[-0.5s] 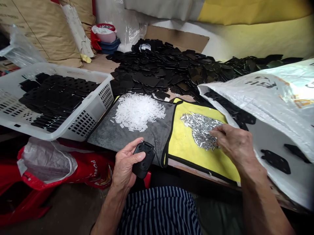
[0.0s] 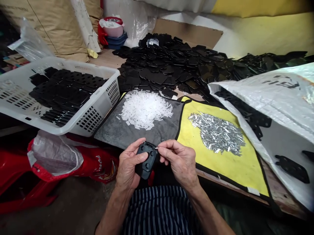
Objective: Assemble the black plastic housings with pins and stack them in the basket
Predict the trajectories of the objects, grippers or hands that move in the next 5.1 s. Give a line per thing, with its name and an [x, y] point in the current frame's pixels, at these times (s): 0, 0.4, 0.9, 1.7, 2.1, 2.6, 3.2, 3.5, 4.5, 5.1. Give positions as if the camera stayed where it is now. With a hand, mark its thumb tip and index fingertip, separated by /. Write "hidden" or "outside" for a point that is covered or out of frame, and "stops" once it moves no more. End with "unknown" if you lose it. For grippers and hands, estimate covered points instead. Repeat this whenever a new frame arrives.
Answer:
black hinged plastic housing: [147, 160] [145, 160] [145, 159] [139, 162] [145, 162] [152, 170] [154, 178] [154, 175] [159, 183] [153, 180]
small metal pin: [156, 148] [153, 146] [154, 147] [149, 151] [151, 150] [155, 157] [159, 165] [158, 159] [164, 163] [161, 161]
left hand: [148, 153]/[144, 139] [148, 154]/[142, 139] [148, 156]/[139, 141] [142, 160]/[129, 142] [148, 162]/[139, 144] [155, 168]/[150, 155] [159, 173]/[153, 166] [160, 168]/[153, 162] [166, 176]/[161, 162] [159, 172]/[152, 158]
right hand: [158, 147]/[159, 149] [158, 146]/[156, 148] [158, 147]/[157, 150] [149, 152]/[150, 152] [154, 152]/[149, 146] [158, 160]/[154, 157] [161, 162]/[161, 168] [160, 161]/[158, 160] [170, 163]/[163, 166] [164, 155]/[161, 163]

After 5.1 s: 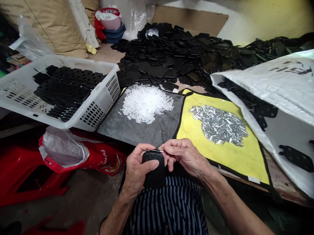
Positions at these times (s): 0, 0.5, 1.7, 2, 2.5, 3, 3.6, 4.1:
black hinged plastic housing: [154, 169] [145, 172] [66, 103] [48, 91] [64, 106] hidden hidden hidden
small metal pin: [161, 151] [150, 154] hidden hidden hidden hidden hidden hidden
left hand: [159, 162]/[153, 150] [152, 165]/[146, 154] [86, 151]/[100, 144] [114, 163]/[118, 160] [115, 164]/[118, 162] [117, 164]/[119, 162] [124, 162]/[126, 162] [140, 160]/[140, 157]
right hand: [164, 146]/[161, 153] [153, 153]/[157, 158] [66, 87]/[85, 86] [44, 77]/[58, 77] [59, 100]/[63, 96] unknown

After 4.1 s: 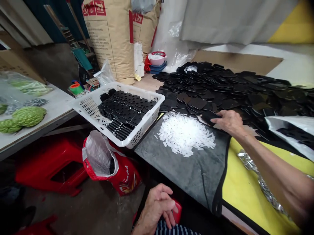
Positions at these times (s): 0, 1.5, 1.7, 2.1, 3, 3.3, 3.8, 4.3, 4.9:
smooth black plastic housing cover: [210, 118] [165, 185] [157, 173] [173, 175] [195, 208] [199, 205] [201, 206] [199, 204] [198, 206]
small white plastic sleeve: hidden hidden hidden [188, 156] [204, 170] [204, 185] [217, 179] [211, 179] [203, 186]
left hand: [174, 199]/[172, 193] [151, 164]/[166, 165] [150, 163]/[157, 156] [180, 170]/[177, 166] [212, 220]/[205, 206] [211, 216]/[205, 197] [216, 216]/[205, 200] [211, 214]/[204, 197] [208, 216]/[208, 199]
right hand: [213, 118]/[217, 114] [187, 146]/[190, 148] [191, 146]/[191, 151] [191, 154]/[194, 160] [210, 172]/[212, 173] [212, 184]/[211, 187] [228, 184]/[217, 182] [217, 182]/[215, 185] [209, 183]/[208, 183]

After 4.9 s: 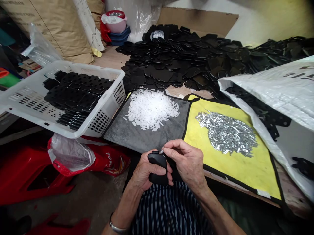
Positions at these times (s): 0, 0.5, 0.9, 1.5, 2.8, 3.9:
smooth black plastic housing cover: [158, 168] [160, 169] [161, 172] [162, 174] [180, 166] [168, 185]
perforated black plastic hinge plate: [304, 167] [304, 167] [304, 167] [304, 167] hidden [174, 187]
small white plastic sleeve: [161, 151] [164, 151] [163, 155] [166, 159] hidden hidden
left hand: [165, 172]/[166, 160] [167, 175]/[170, 163] [167, 177]/[166, 165] [171, 180]/[168, 168] [167, 146]/[188, 153] [169, 163]/[178, 175]
right hand: [165, 148]/[165, 148] [169, 150]/[170, 149] [167, 152]/[168, 152] [169, 160]/[165, 162] unknown

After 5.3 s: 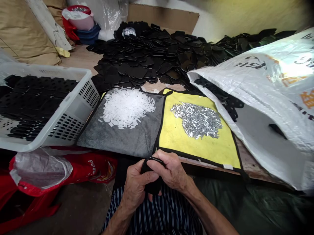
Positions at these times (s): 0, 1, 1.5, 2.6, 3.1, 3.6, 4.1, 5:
smooth black plastic housing cover: [152, 176] [149, 140] [153, 141] [152, 143] [149, 141] [141, 151] [145, 160] [133, 161]
perforated black plastic hinge plate: [153, 174] [151, 139] [152, 141] [147, 142] [147, 139] [139, 152] [144, 162] [121, 165]
small metal pin: hidden hidden hidden hidden hidden hidden [185, 123] [146, 142]
left hand: [159, 170]/[158, 167] [144, 143]/[145, 148] [145, 143]/[149, 145] [146, 146]/[151, 145] [144, 142]/[145, 144] [147, 150]/[136, 131] [150, 155]/[143, 138] [136, 155]/[132, 141]
right hand: [151, 160]/[155, 167] [197, 123]/[198, 126] [167, 134]/[164, 130] [161, 137]/[151, 137] [163, 136]/[155, 128] [199, 128]/[191, 130] [186, 125]/[187, 127] [146, 142]/[149, 141]

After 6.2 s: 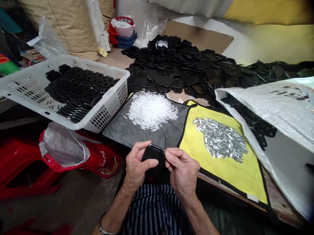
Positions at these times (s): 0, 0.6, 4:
smooth black plastic housing cover: [153, 161] [150, 161] [77, 104]
perforated black plastic hinge plate: [153, 160] [150, 160] [77, 102]
right hand: [166, 152]/[167, 155] [160, 155]/[162, 160] [77, 103]/[77, 99]

